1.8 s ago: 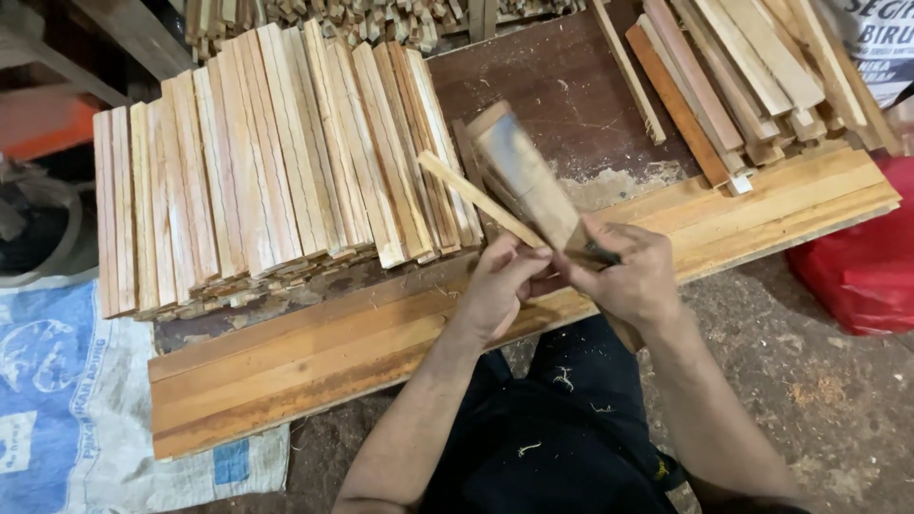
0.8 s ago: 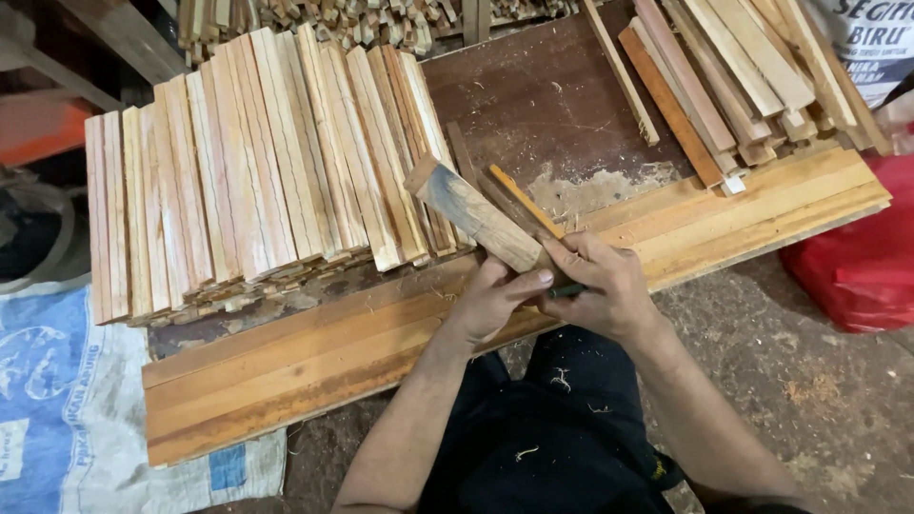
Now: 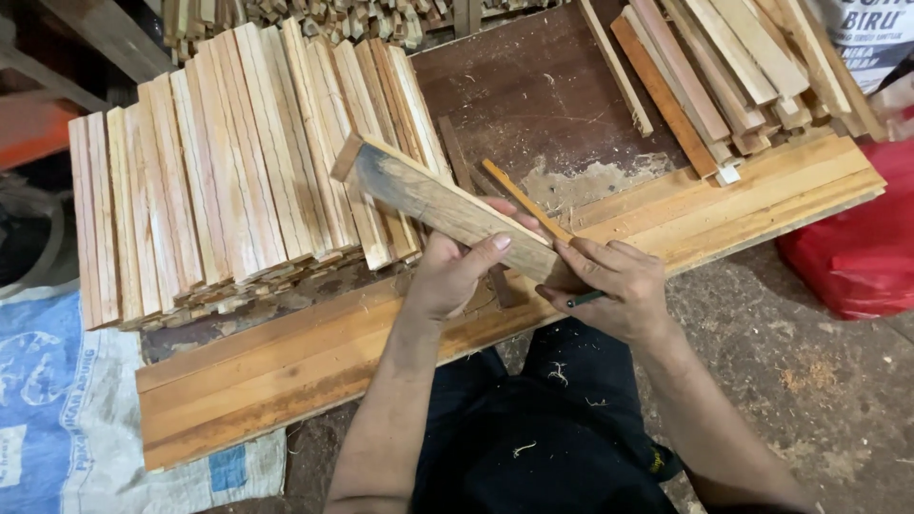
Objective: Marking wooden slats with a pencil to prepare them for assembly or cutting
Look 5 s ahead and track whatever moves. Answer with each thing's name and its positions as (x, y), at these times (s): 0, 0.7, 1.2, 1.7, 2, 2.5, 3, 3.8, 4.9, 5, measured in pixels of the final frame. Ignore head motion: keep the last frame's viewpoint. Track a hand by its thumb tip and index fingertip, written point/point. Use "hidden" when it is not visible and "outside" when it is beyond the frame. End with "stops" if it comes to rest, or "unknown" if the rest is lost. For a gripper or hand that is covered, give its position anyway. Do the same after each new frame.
wooden marking template with end stop and dark stain: (468, 221) (468, 220) (475, 219) (460, 209) (385, 191) (417, 210) (415, 210) (499, 264) (420, 214) (392, 210)
dark green pencil: (586, 298) (620, 268) (606, 276) (598, 257) (640, 254) (577, 278) (584, 289) (606, 248) (606, 271) (630, 274)
thin yellowish wooden slat: (464, 193) (481, 189) (475, 188) hidden (433, 164) hidden hidden (521, 252) hidden hidden
left hand: (513, 238)/(515, 204) (516, 240)/(509, 199) (535, 275)/(535, 235) (550, 268)/(549, 247) (470, 228)/(462, 192) (509, 239)/(500, 200) (503, 244)/(498, 207) (561, 317)/(566, 296) (535, 258)/(525, 238) (489, 248)/(480, 211)
right hand: (549, 279)/(557, 245) (577, 267)/(564, 260) (559, 275)/(553, 271) (563, 216)/(528, 226) (592, 233)/(576, 253) (526, 290)/(536, 238) (526, 290)/(539, 244) (536, 202)/(506, 205) (556, 244)/(535, 253) (575, 248)/(555, 262)

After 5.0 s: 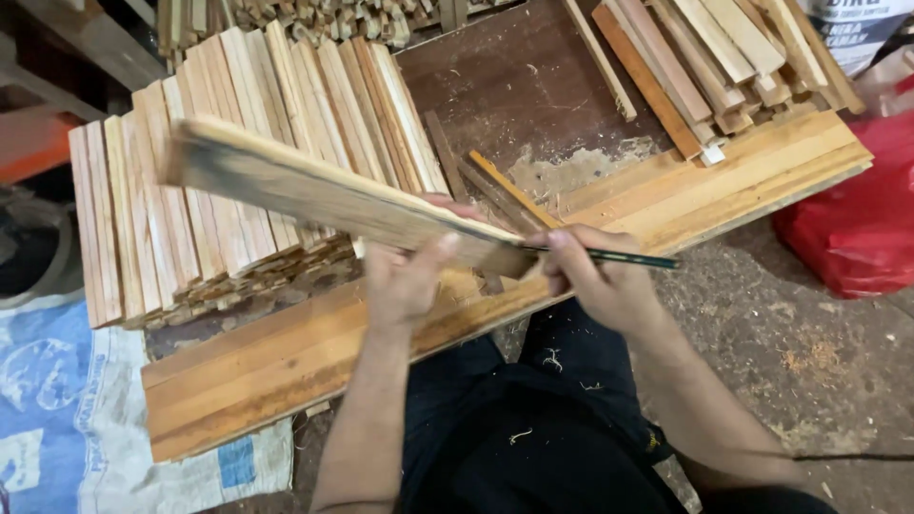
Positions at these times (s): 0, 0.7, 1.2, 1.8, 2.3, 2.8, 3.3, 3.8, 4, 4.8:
wooden marking template with end stop and dark stain: (364, 204) (404, 220) (368, 217) (395, 205) (431, 225) (468, 222) (498, 153) (469, 177) (476, 170) (430, 194)
dark green pencil: (603, 256) (552, 244) (477, 186) (474, 249) (566, 214) (522, 241) (567, 228) (530, 246) (526, 251) (505, 277)
thin yellowish wooden slat: (371, 183) (446, 241) (392, 119) (372, 93) stops
pale cream wooden slat: hidden hidden hidden hidden (492, 146) (440, 191) (414, 172) (418, 165) (417, 165) (425, 163)
left hand: (462, 237)/(451, 201) (454, 253)/(434, 196) (380, 216)/(384, 192) (423, 217)/(420, 194) (447, 217)/(434, 175) (467, 207)/(482, 214) (489, 228)/(472, 180) (491, 229)/(484, 200) (499, 227)/(490, 192) (496, 237)/(492, 191)
right hand: (548, 233)/(530, 248) (526, 249)/(525, 273) (468, 195)/(459, 196) (471, 267)/(485, 243) (537, 232)/(527, 227) (509, 266)/(501, 275) (548, 231)/(542, 219) (500, 259)/(512, 211) (503, 253)/(516, 207) (492, 266)/(490, 225)

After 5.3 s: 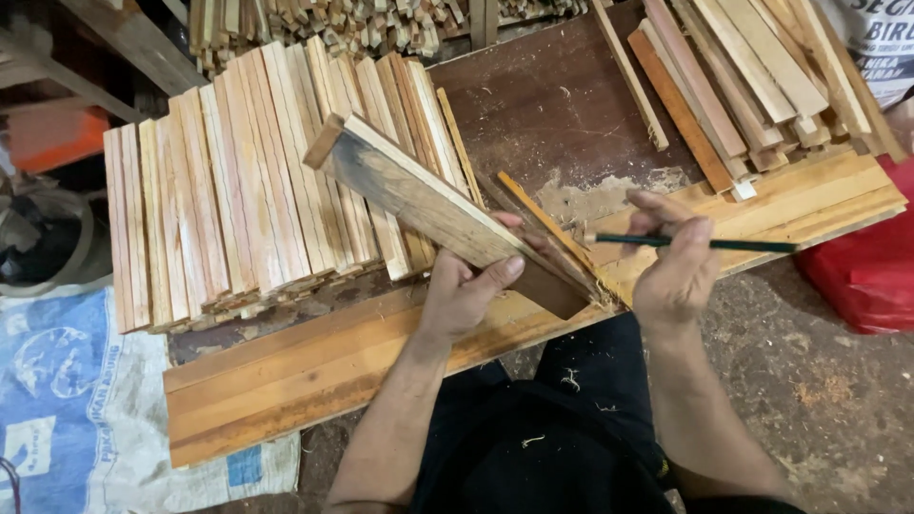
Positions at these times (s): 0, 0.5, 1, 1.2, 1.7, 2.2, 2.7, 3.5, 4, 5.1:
wooden marking template with end stop and dark stain: (446, 218) (426, 222) (383, 225) (415, 226) (466, 243) (450, 230) (393, 223) (369, 228) (356, 239) (399, 239)
dark green pencil: (688, 243) (646, 267) (646, 246) (625, 263) (580, 245) (578, 249) (620, 249) (555, 216) (447, 171) (456, 163)
pale cream wooden slat: (450, 193) (431, 196) (385, 198) (419, 197) (465, 205) (453, 197) (393, 192) (486, 153) (449, 135) (443, 135)
left hand: (535, 265)/(530, 222) (533, 263)/(525, 213) (469, 237)/(458, 191) (520, 258)/(503, 215) (555, 298)/(554, 281) (540, 288)/(541, 267) (495, 252)/(483, 203) (415, 242)/(396, 188) (376, 245)/(372, 206) (420, 248)/(417, 206)
right hand: (706, 223)/(633, 194) (614, 240)/(582, 239) (606, 231)/(588, 244) (588, 232)/(560, 227) (524, 217)/(501, 228) (527, 225)/(506, 232) (572, 227)/(546, 234) (532, 225)/(518, 215) (433, 198)/(447, 221) (433, 195)/(436, 192)

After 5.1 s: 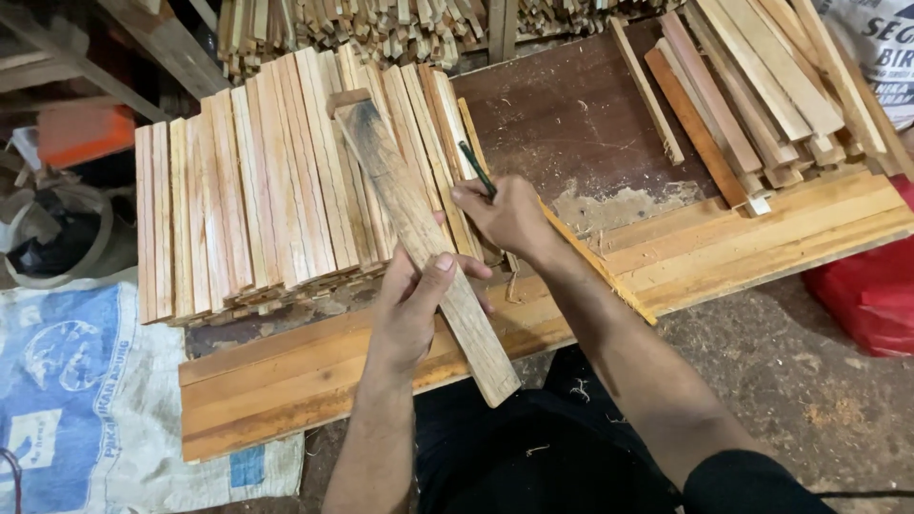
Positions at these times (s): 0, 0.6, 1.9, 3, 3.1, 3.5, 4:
wooden marking template with end stop and dark stain: (424, 243) (582, 224) (586, 218) (603, 201) (604, 202) (596, 212) (595, 207)
dark green pencil: (478, 170) (636, 217) (785, 196) (852, 177) (844, 198) (759, 225) (795, 112)
pale cream wooden slat: (457, 143) (449, 171) stops
whitish wooden slat: hidden hidden hidden (709, 116) (676, 150) (589, 162) (614, 171)
brown wooden slat: hidden hidden hidden (781, 99) (770, 105) (671, 154) (684, 136)
left hand: (446, 252)/(443, 211) (615, 229)/(595, 214) (623, 220)/(600, 207) (658, 201)/(613, 174) (650, 201)/(618, 181) (677, 180)/(648, 166) (684, 200)/(664, 187)
right hand: (455, 200)/(457, 198) (616, 234)/(624, 230) (737, 205)/(770, 203) (791, 180)/(791, 204) (779, 202)/(789, 225) (712, 226)/(708, 234) (792, 147)/(820, 133)

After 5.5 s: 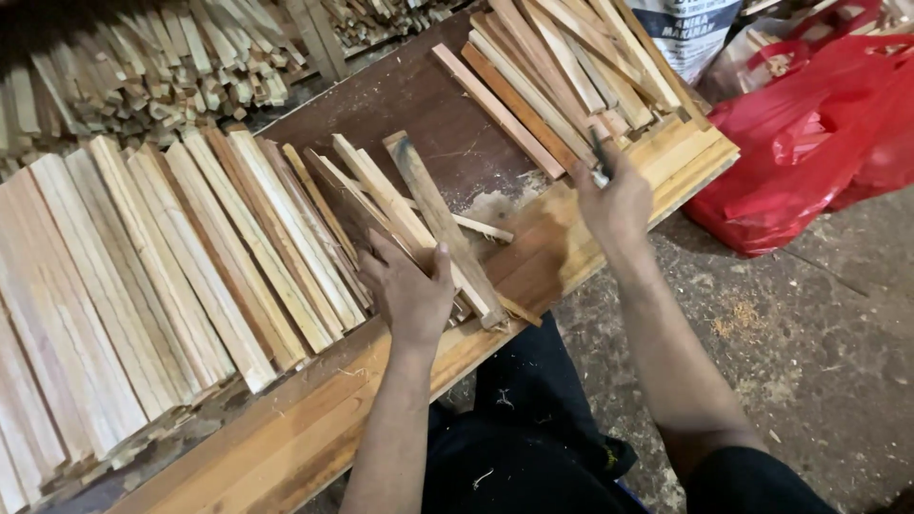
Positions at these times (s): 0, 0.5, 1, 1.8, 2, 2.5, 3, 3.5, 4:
wooden marking template with end stop and dark stain: (446, 228) (446, 228) (446, 228) (446, 228) (446, 228) (446, 228) (446, 228) (446, 228) (467, 186)
dark green pencil: (600, 153) (614, 148) (596, 156) (526, 204) (521, 215) (516, 213) (443, 240) (436, 241) (495, 204)
thin yellowish wooden slat: (326, 217) (326, 217) (326, 217) (326, 217) (326, 217) (326, 217) (326, 217) (337, 221) (355, 195)
bunch of mixed pink, cream and orange slats: (528, 97) (528, 97) (536, 100) (478, 164) (462, 181) (464, 187) (477, 173) (466, 183) (466, 183)
left hand: (452, 255)/(376, 235) (541, 186)/(510, 177) (559, 146)/(521, 150) (515, 203)/(478, 219) (516, 218)/(477, 235) (486, 238)/(482, 257) (436, 251)/(379, 233) (435, 255)/(370, 229) (407, 237)/(389, 224)
right hand: (574, 169)/(591, 155) (582, 157)/(611, 150) (569, 158)/(585, 157) (521, 227)/(520, 243) (511, 242)/(524, 257) (505, 258)/(508, 216) (484, 248)/(484, 256) (464, 264)/(475, 263) (476, 224)/(490, 232)

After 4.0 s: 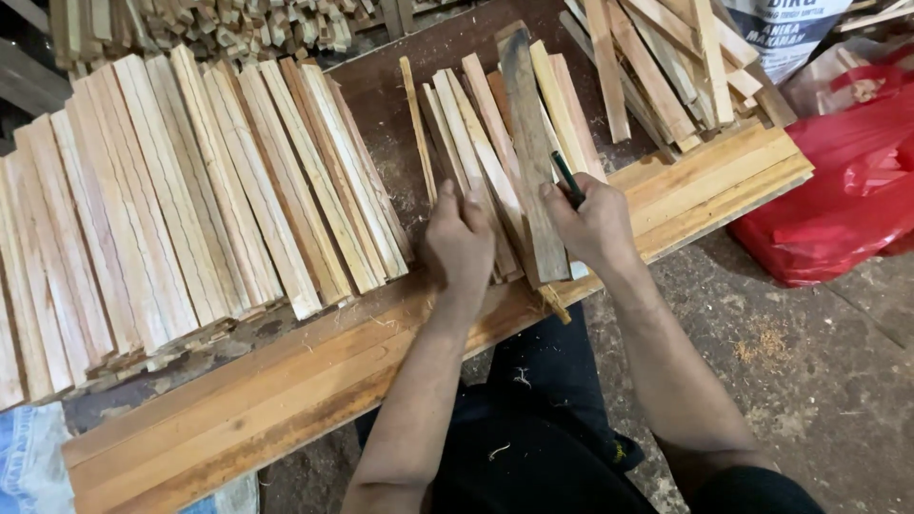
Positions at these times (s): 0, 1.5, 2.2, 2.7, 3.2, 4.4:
wooden marking template with end stop and dark stain: (536, 157) (555, 170) (529, 160) (406, 216) (402, 222) (376, 200)
dark green pencil: (567, 178) (507, 185) (580, 186) (498, 297) (500, 308) (550, 246)
thin yellowish wooden slat: (423, 147) (307, 165) stops
whitish wooden slat: hidden (472, 177) (471, 217) (428, 188) (424, 190) (395, 158)
left hand: (471, 197)/(453, 181) (470, 215)/(459, 209) (485, 243)/(475, 212) (469, 264)/(460, 217) (464, 264)/(459, 219) (440, 247)/(431, 192)
right hand: (544, 195)/(555, 206) (488, 219)/(504, 216) (537, 215)/(558, 202) (470, 297)/(488, 262) (469, 299)/(486, 272) (492, 257)/(490, 247)

